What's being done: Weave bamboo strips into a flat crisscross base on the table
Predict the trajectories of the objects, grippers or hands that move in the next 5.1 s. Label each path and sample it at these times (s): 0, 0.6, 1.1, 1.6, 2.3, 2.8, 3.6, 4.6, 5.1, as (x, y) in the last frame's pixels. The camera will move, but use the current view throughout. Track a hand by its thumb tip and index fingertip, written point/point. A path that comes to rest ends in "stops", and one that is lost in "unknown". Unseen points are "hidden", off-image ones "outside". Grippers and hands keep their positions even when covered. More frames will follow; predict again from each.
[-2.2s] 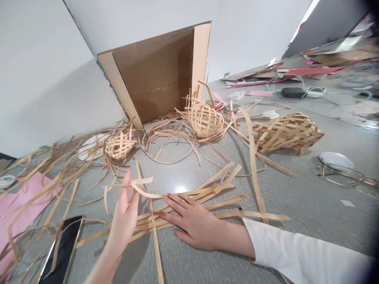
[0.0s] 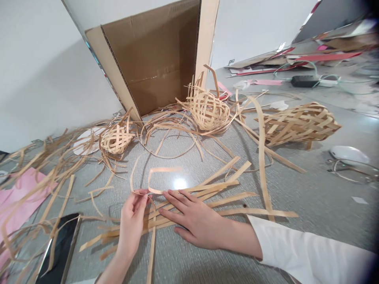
bunch of parallel bamboo strips: (161, 208) (162, 209) (162, 208) (164, 208) (158, 198) (156, 201) (158, 201) stops
left hand: (148, 193)/(147, 192) (156, 197)/(153, 188) (144, 213)/(130, 200) (157, 220)/(158, 198) (152, 202)/(154, 190) (150, 207)/(154, 193) (152, 213)/(155, 191) stops
right hand: (175, 231)/(159, 210) (174, 231)/(159, 211) (174, 231)/(159, 210) (173, 232)/(160, 208) (166, 205)/(156, 192) (167, 206)/(155, 194) (165, 216)/(155, 193) (170, 215)/(161, 209) (171, 214)/(162, 211)

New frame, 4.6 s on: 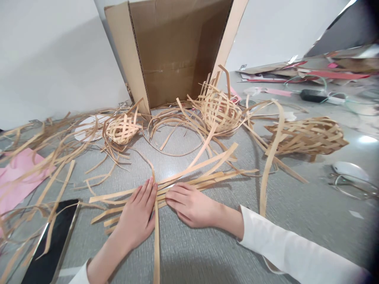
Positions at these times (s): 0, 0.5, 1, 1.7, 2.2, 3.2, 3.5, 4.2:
left hand: (155, 207)/(160, 185) (155, 208)/(160, 184) (156, 209)/(160, 184) (152, 209)/(161, 185) (151, 206)/(158, 183) (149, 200)/(155, 191) stops
right hand: (174, 210)/(165, 203) (175, 209)/(165, 205) (174, 209)/(170, 206) (174, 211)/(171, 211) (169, 213)/(160, 189) (169, 213)/(160, 188) (170, 212)/(160, 196) (170, 212)/(163, 194)

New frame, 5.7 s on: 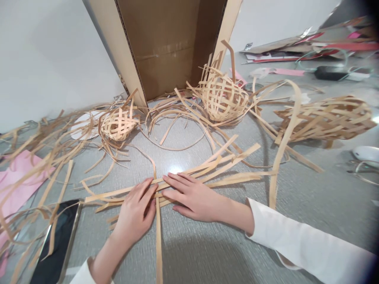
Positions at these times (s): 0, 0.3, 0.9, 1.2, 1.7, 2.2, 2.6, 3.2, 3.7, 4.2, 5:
bunch of parallel bamboo strips: (163, 190) (164, 189) (164, 190) (163, 190) (165, 189) (165, 186) (171, 182) (166, 186) stops
single long bamboo strip: (158, 215) (159, 214) (159, 214) (157, 214) (152, 214) (162, 215) (164, 220) (145, 213) (146, 210) (154, 214) (149, 214)
left hand: (152, 199)/(158, 185) (152, 198)/(159, 185) (152, 200)/(159, 185) (153, 202)/(159, 186) (153, 199)/(159, 187) (153, 197)/(156, 187) (152, 197)/(158, 189) (153, 197)/(158, 188) (151, 197)/(158, 187) (152, 200)/(160, 188) (144, 204)/(157, 188)
right hand: (173, 208)/(165, 194) (173, 201)/(170, 199) (175, 199)/(169, 198) (175, 198)/(169, 197) (175, 201)/(171, 201) (174, 199)/(172, 199) (175, 203)/(171, 199) (175, 206)/(172, 203) stops

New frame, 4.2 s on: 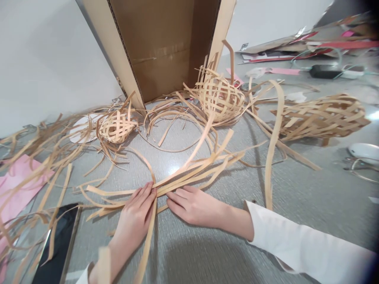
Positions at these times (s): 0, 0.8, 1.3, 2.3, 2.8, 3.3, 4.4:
bunch of parallel bamboo strips: (165, 186) (164, 186) (162, 186) (162, 185) (162, 189) (163, 192) (162, 194)
left hand: (151, 202)/(159, 190) (143, 206)/(156, 190) (144, 202)/(157, 187) (147, 197)/(158, 188) (147, 200)/(159, 191) (147, 203)/(159, 189) (146, 204)/(157, 189)
right hand: (173, 205)/(170, 202) (173, 206)/(171, 203) (171, 203)/(172, 203) (171, 209)/(170, 205) (172, 213)/(169, 210) (174, 211)/(172, 207) (167, 244)/(156, 238)

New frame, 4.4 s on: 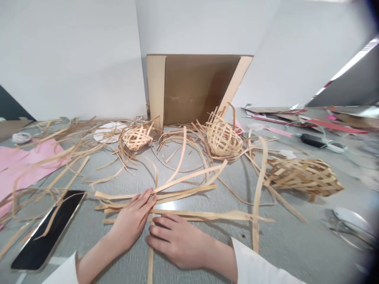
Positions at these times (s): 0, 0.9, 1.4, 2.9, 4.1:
right hand: (157, 248)/(148, 241) (167, 211)/(162, 197) (167, 210)/(164, 194) (169, 208)/(165, 198) (169, 213)/(161, 205)

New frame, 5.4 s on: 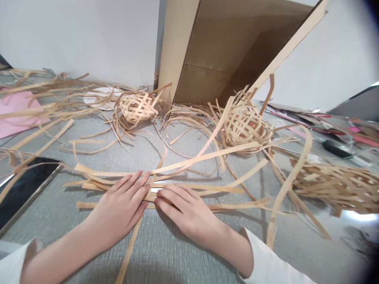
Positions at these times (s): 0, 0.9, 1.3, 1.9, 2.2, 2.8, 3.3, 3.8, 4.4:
left hand: (145, 200)/(152, 186) (145, 199)/(152, 187) (145, 200)/(152, 186) (145, 199)/(152, 184) (146, 200)/(152, 186) (145, 200)/(151, 187) (147, 202)/(154, 180) (146, 201)/(156, 181) (148, 207)/(157, 180)
right hand: (163, 208)/(156, 200) (166, 200)/(162, 179) (167, 198)/(165, 181) (171, 196)/(170, 176) (172, 196)/(172, 179) (173, 199)/(174, 182) (165, 203)/(163, 182) (165, 202)/(163, 184) (165, 200)/(163, 183)

